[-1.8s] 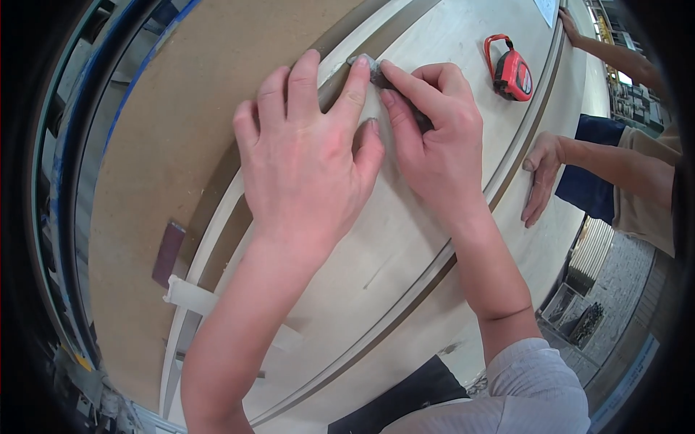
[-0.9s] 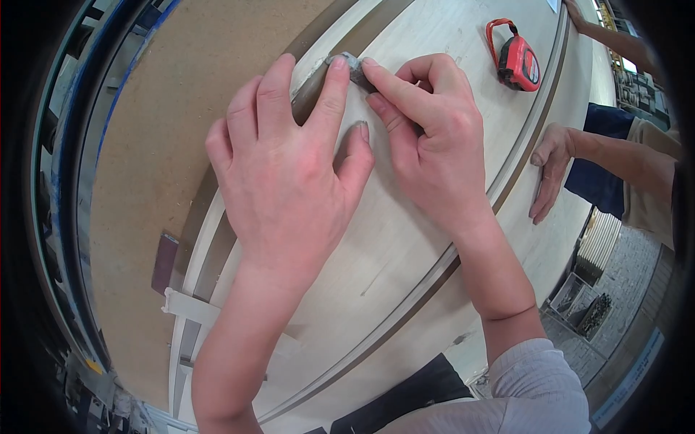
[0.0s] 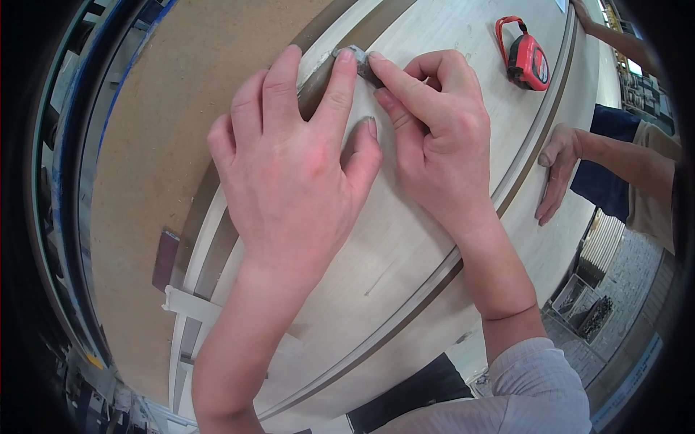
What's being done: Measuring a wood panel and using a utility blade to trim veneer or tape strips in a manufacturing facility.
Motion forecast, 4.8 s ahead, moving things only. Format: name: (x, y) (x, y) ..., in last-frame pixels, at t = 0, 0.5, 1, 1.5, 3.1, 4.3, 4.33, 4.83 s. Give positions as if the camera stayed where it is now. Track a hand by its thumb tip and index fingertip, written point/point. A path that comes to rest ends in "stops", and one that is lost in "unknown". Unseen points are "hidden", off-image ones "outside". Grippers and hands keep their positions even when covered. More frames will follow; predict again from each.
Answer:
metal utility blade: (370, 73) (370, 71) (371, 71) (363, 76) (338, 111) (331, 120) stops
left hand: (350, 129)/(346, 61) (353, 126)/(346, 60) (353, 127)/(349, 60) (347, 132)/(341, 65) (333, 167)/(312, 100) (330, 173)/(304, 110) stops
right hand: (389, 92)/(374, 60) (391, 92)/(376, 58) (388, 92)/(376, 60) (385, 98)/(369, 63) (356, 133)/(341, 96) (352, 138)/(335, 107) stops

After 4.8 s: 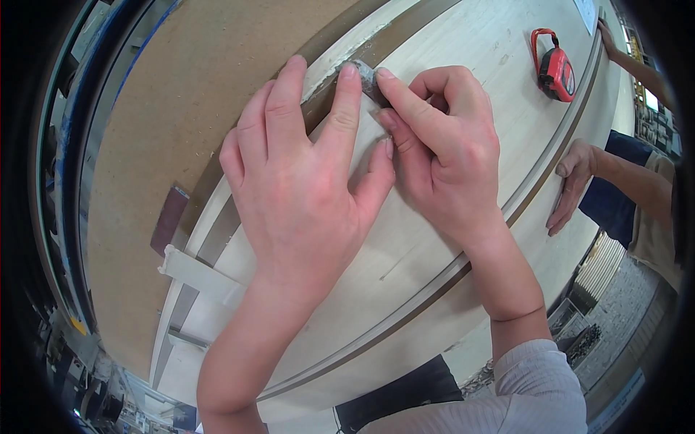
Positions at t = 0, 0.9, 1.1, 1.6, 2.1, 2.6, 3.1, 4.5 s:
metal utility blade: (376, 90) (372, 93) (369, 97) (371, 100) (359, 108) (355, 113) (365, 109) (347, 119)
left hand: (366, 147)/(350, 75) (363, 153)/(347, 79) (361, 156)/(344, 82) (358, 160)/(343, 85) (352, 167)/(334, 94) (347, 173)/(329, 98) (352, 168)/(338, 92) (339, 180)/(321, 106)
right hand: (391, 112)/(381, 76) (388, 115)/(377, 79) (385, 118)/(373, 83) (380, 123)/(373, 85) (375, 130)/(361, 96) (369, 137)/(359, 101) (374, 130)/(367, 93) (366, 141)/(354, 108)

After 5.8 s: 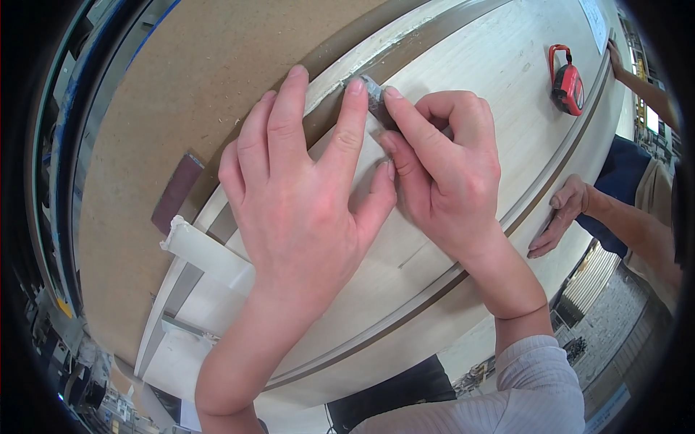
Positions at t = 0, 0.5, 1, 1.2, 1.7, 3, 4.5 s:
metal utility blade: (381, 106) (392, 106) (391, 104) (387, 107) (384, 109) (361, 129) (355, 133)
right hand: (394, 132)/(389, 94) (397, 130)/(399, 91) (403, 127)/(400, 90) (397, 131)/(394, 93) (394, 135)/(390, 98) (374, 153)/(371, 117) (369, 156)/(363, 120)

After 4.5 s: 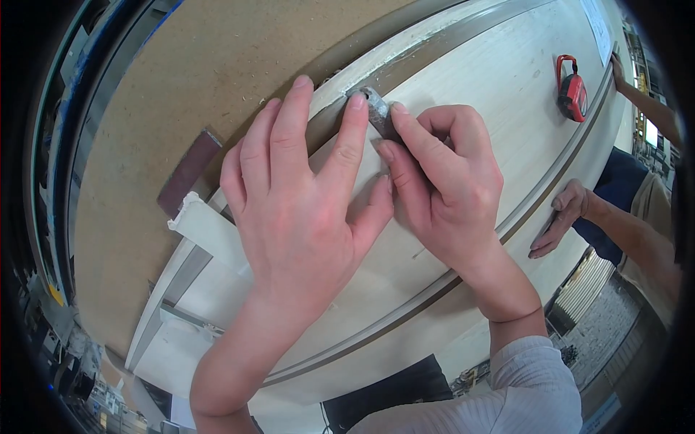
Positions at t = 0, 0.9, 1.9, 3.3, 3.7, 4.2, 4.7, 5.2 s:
metal utility blade: (382, 119) (374, 125) (382, 122) (371, 129) (363, 135) (455, 90) (491, 152) (505, 162)
right hand: (393, 143)/(393, 107) (385, 150)/(385, 114) (387, 148)/(390, 111) (380, 154)/(381, 119) (372, 159)/(373, 123) (458, 123)/(468, 90) (499, 164)/(485, 145) (511, 174)/(497, 162)

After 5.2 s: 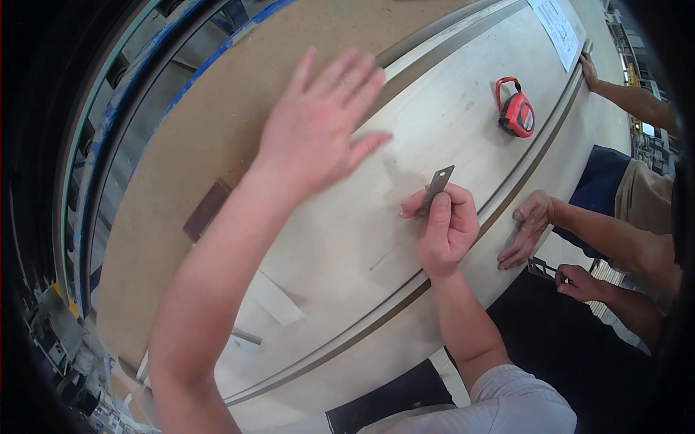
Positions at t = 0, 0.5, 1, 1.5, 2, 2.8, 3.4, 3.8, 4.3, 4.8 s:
metal utility blade: (435, 190) (432, 195) (438, 195) (442, 198) (445, 204) (444, 205) (437, 207) (439, 207) (441, 204) (432, 204)
left hand: (373, 142)/(370, 80) (349, 120)/(327, 113) (294, 174)/(280, 167) (330, 136)/(318, 133) (325, 141)/(314, 137) (332, 136)/(318, 135) (350, 116)/(335, 116) (351, 114)/(336, 117) (346, 115)/(335, 117) (370, 99)/(354, 101)

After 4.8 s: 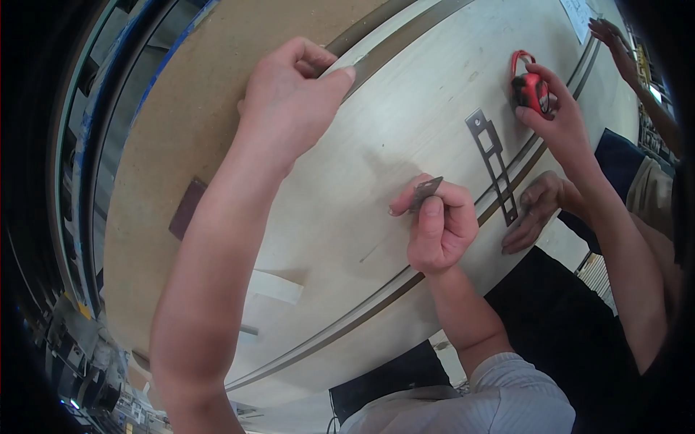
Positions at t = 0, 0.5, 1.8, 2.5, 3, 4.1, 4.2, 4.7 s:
metal utility blade: (425, 194) (423, 196) (427, 191) (426, 194) (423, 193) (413, 160) (394, 173) (209, 308)
left hand: (348, 71)/(329, 74) (345, 76)/(326, 81) (294, 126)/(278, 128) (297, 126)/(280, 126) (294, 135)/(275, 133) (141, 261)/(130, 252) (175, 319)/(155, 307) (265, 352)/(249, 346)
right hand: (433, 199)/(422, 189) (431, 200)/(420, 188) (434, 199)/(423, 185) (434, 200)/(423, 190) (431, 198)/(420, 188) (421, 168)/(411, 160) (411, 177)/(400, 175) (217, 317)/(221, 309)

